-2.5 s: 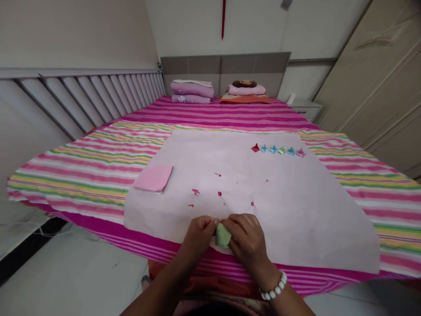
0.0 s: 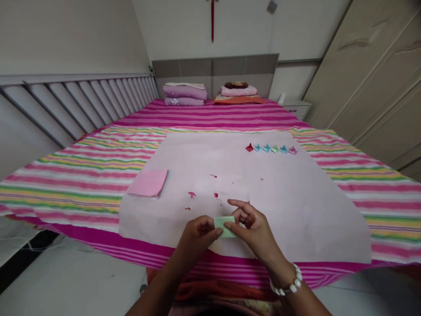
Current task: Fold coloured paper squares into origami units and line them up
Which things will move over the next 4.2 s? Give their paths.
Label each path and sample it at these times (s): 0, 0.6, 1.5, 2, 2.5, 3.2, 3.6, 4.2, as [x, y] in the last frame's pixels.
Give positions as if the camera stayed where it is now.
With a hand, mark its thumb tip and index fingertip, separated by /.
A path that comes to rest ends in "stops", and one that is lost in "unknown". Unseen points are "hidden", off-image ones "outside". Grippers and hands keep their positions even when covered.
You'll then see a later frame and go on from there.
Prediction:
light green origami paper: [225, 226] [224, 221] [223, 224] [224, 224] [222, 223] [219, 228] [217, 219] [224, 228]
left hand: [223, 230]/[215, 234] [219, 224]/[212, 220] [221, 228]/[219, 225] [221, 226]/[220, 219] [219, 228]/[220, 222] [216, 217]/[215, 224] [219, 221]/[218, 222] [219, 223]/[215, 225]
right hand: [226, 222]/[228, 202] [226, 225]/[227, 212] [228, 228]/[226, 230] [225, 226]/[227, 220] [225, 226]/[223, 217] [224, 223]/[229, 229] [227, 218]/[227, 226] [224, 221]/[223, 224]

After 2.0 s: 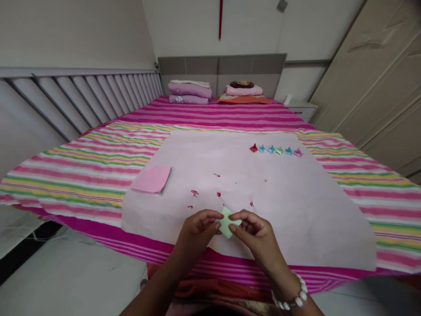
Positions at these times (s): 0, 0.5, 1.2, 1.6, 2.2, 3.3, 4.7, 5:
light green origami paper: [228, 223] [226, 222] [223, 227] [221, 218] [227, 227] [224, 217] [227, 226] [227, 225]
left hand: [225, 225]/[223, 219] [223, 227]/[224, 221] [220, 216]/[218, 223] [223, 220]/[222, 221] [223, 223]/[218, 224] [226, 223]/[224, 219] [227, 225]/[226, 226] [228, 223]/[226, 227]
right hand: [229, 225]/[230, 220] [229, 225]/[226, 216] [228, 223]/[232, 228] [231, 218]/[231, 225] [228, 221]/[227, 223] [230, 221]/[227, 218] [229, 226]/[230, 224] [231, 227]/[233, 226]

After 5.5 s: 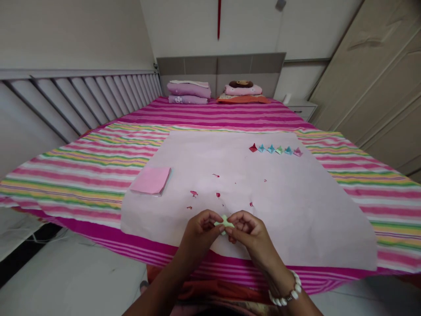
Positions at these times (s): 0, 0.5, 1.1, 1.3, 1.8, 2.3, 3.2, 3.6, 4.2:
light green origami paper: [224, 224] [224, 219] [228, 226] [225, 225] [225, 227] [228, 228] [227, 215] [232, 204] [230, 192]
left hand: [225, 225]/[221, 222] [225, 220]/[220, 219] [221, 218]/[223, 223] [225, 224]/[223, 224] [223, 223]/[224, 222] [228, 227]/[222, 224] [227, 208]/[226, 217] [227, 207]/[230, 204] [226, 192]/[230, 193]
right hand: [225, 228]/[229, 223] [231, 222]/[231, 206] [227, 230]/[231, 228] [224, 230]/[228, 228] [229, 226]/[230, 221] [230, 227]/[228, 222] [231, 211]/[234, 211] [234, 198]/[237, 203] [234, 188]/[235, 190]

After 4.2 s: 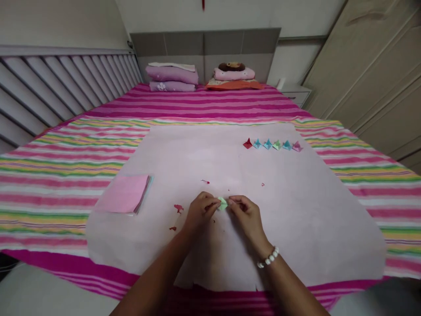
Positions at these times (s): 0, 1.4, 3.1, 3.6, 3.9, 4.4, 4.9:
light green origami paper: [222, 204] [221, 202] [240, 147] [236, 142] stops
right hand: [227, 201]/[228, 201] [227, 204]/[227, 207] [242, 151]/[240, 152] [235, 143]/[237, 140] [236, 143]/[237, 140] [212, 216]/[211, 206] [212, 219]/[212, 208]

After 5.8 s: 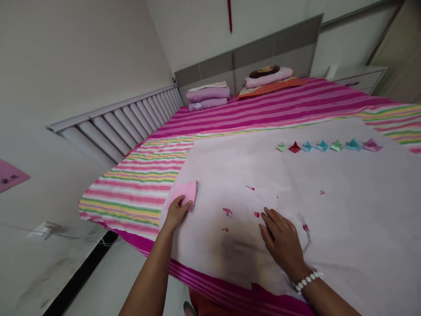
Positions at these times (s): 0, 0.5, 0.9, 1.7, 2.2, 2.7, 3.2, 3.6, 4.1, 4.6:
pink paper square: [184, 193] [184, 193] [184, 193] [184, 193] [184, 193] [191, 191] stops
left hand: [190, 200]/[184, 196] [196, 196]/[186, 194] [194, 194]/[185, 195] [199, 186]/[188, 193] [197, 185]/[187, 194] [194, 185]/[186, 178] [195, 186]/[192, 181] [196, 186]/[193, 180] [194, 186]/[191, 182] [192, 187]/[190, 182]

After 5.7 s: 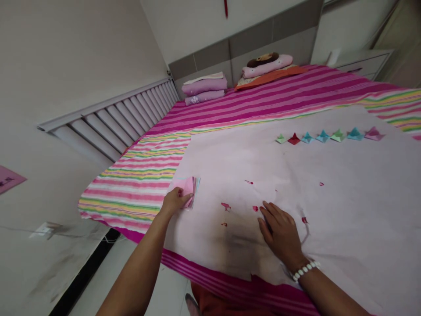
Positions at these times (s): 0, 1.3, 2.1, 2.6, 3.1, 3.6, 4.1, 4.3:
pink paper square: [184, 187] [182, 190] [182, 190] [182, 189] [153, 176] [215, 209] [264, 237] [273, 230]
left hand: [192, 194]/[184, 192] [188, 208]/[185, 193] [188, 206]/[186, 195] [187, 202]/[184, 204] [146, 185]/[145, 190] [192, 205]/[197, 204] [230, 226]/[227, 226] [235, 245]/[211, 205]
right hand: [261, 218]/[259, 209] [261, 218]/[260, 209] [261, 219]/[259, 209] [261, 219]/[259, 209] [261, 218]/[258, 208] [272, 215]/[266, 201] [291, 240]/[294, 246] [304, 257]/[309, 258]

